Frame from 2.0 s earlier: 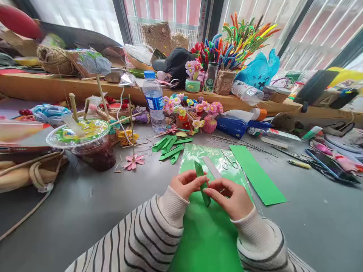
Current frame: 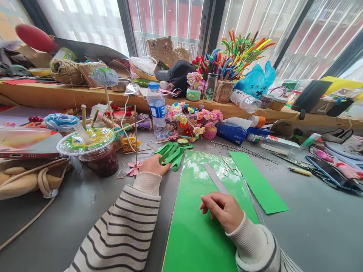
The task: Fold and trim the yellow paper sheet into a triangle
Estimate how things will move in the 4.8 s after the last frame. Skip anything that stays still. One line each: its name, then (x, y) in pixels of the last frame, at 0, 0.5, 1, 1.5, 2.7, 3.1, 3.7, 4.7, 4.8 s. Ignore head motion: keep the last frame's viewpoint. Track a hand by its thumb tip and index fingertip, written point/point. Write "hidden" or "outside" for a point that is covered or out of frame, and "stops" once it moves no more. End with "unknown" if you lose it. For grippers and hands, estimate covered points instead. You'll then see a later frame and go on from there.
stack of folded green paper leaves: (163, 158) (203, 186) (198, 183) (200, 185) (202, 188) (202, 188) (202, 191) (189, 179) (188, 179)
single folded green paper leaf: (173, 156) (219, 183) (215, 188) (214, 188) (213, 181) (210, 178) (209, 178) (205, 182) (204, 182)
left hand: (170, 163)/(164, 165) (219, 200)/(205, 195) (214, 192)/(203, 196) (215, 188)/(206, 192) (211, 186)/(208, 199) (210, 185)/(207, 200) (213, 189)/(211, 205) (202, 175)/(206, 179) (201, 175)/(205, 176)
right hand: (203, 197)/(201, 211) (217, 185)/(222, 193) (218, 185)/(218, 190) (217, 185)/(217, 191) (218, 187)/(214, 178) (216, 188)/(213, 181) (217, 187)/(214, 189) (220, 193)/(210, 183) (219, 194)/(209, 183)

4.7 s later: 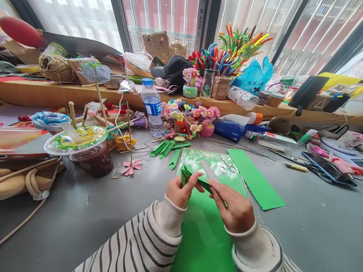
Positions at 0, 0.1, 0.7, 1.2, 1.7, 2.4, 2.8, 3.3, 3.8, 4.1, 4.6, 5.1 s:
stack of folded green paper leaves: (185, 178) (184, 178) (185, 179) (182, 178) (176, 174) (185, 186) (195, 191) (198, 193) (195, 189) (194, 188) (198, 192) (195, 191)
single folded green paper leaf: (200, 181) (199, 181) (202, 184) (201, 180) (199, 178) (211, 187) (204, 191) hidden hidden hidden hidden hidden
left hand: (198, 174)/(203, 177) (197, 174)/(201, 174) (200, 174)/(198, 180) (200, 176)/(199, 178) (194, 171)/(198, 172) (193, 166)/(200, 176) (199, 173)/(211, 177) (204, 178)/(216, 181) (211, 183)/(219, 185) (208, 180)/(215, 181) (208, 188)/(214, 181) (207, 183)/(211, 180)
right hand: (217, 192)/(206, 182) (215, 192)/(205, 182) (210, 194)/(204, 181) (210, 194)/(205, 179) (211, 192)/(211, 181) (211, 188)/(212, 189) (203, 194)/(204, 195) (202, 199)/(205, 197) (201, 199)/(199, 194) (202, 196)/(201, 191) (205, 196)/(203, 189) (207, 197)/(200, 189)

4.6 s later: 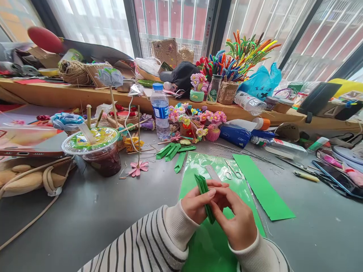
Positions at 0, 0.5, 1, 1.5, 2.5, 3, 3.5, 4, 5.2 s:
stack of folded green paper leaves: (205, 197) (202, 196) (201, 194) (207, 184) (203, 183) (203, 184) (208, 191) (207, 192) (210, 190)
left hand: (216, 194)/(221, 186) (215, 188)/(218, 185) (213, 185)/(216, 185) (217, 194)/(212, 177) (210, 182)/(208, 179) (212, 185)/(211, 183) (214, 189)/(214, 184) (213, 186)/(217, 183) (212, 190)/(218, 190)
right hand: (212, 201)/(210, 195) (214, 202)/(207, 194) (211, 199)/(205, 200) (217, 196)/(216, 200) (214, 198)/(216, 191) (218, 197)/(216, 197) (216, 201)/(217, 203) (214, 204)/(216, 207) (214, 203)/(210, 210)

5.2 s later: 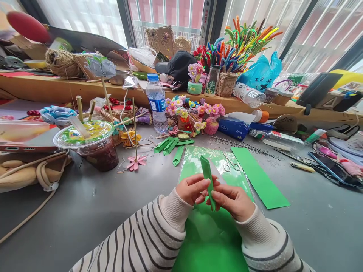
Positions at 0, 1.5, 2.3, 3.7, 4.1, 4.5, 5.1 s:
stack of folded green paper leaves: (208, 181) (212, 193) (211, 198) (212, 179) (207, 178) (207, 181) (211, 182)
left hand: (209, 181)/(216, 181) (218, 190)/(211, 194) (217, 197)/(214, 200) (206, 181)/(207, 175) (205, 180)/(204, 174) (205, 182)/(206, 179) (205, 184)/(211, 182)
right hand: (211, 193)/(207, 200) (216, 184)/(218, 190) (219, 181)/(216, 186) (224, 179)/(224, 177) (221, 180)/(220, 176) (218, 182)/(217, 178) (216, 184)/(214, 181)

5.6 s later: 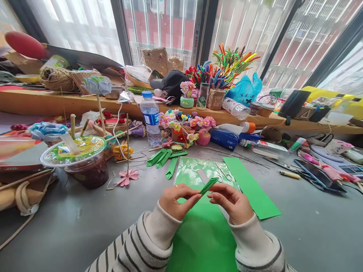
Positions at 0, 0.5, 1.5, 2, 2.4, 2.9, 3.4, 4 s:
stack of folded green paper leaves: (206, 187) (207, 204) (208, 209) (164, 178) (156, 173) (155, 174) (157, 170) (157, 169)
left hand: (199, 197)/(200, 193) (208, 205)/(206, 207) (210, 213)/(206, 212) (163, 180)/(163, 180) (153, 172)/(153, 167) (152, 171)/(153, 167) (156, 176)/(155, 168) (149, 173)/(149, 175)
right hand: (213, 194)/(212, 189) (207, 196)/(214, 205) (206, 196)/(212, 205) (218, 187)/(207, 195) (214, 190)/(204, 199) (215, 190)/(205, 199) (214, 191)/(204, 200) (215, 190)/(207, 198)

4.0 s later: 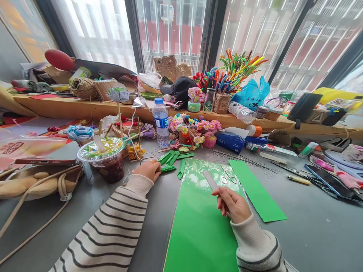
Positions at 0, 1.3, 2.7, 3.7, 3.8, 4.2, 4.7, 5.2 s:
stack of folded green paper leaves: (166, 168) (162, 168) (156, 174) stops
metal ruler: (210, 181) (238, 180) hidden (269, 192) stops
green paper pack in clear plastic sleeve: (206, 215) (206, 215) (216, 221) (214, 224) (214, 225) (214, 225) (218, 218) (215, 215)
left hand: (159, 172)/(159, 173) (156, 174)/(160, 164) (210, 231)/(209, 194) outside/(217, 221) outside/(221, 224) (204, 244)/(218, 235) (227, 230)/(220, 193) unknown
right hand: (219, 189)/(212, 197) (252, 187)/(249, 190) (239, 176)/(237, 171) (222, 172)/(222, 168) (220, 172)/(222, 168) (215, 177)/(214, 172) (217, 168)/(217, 164) (208, 168)/(207, 165)

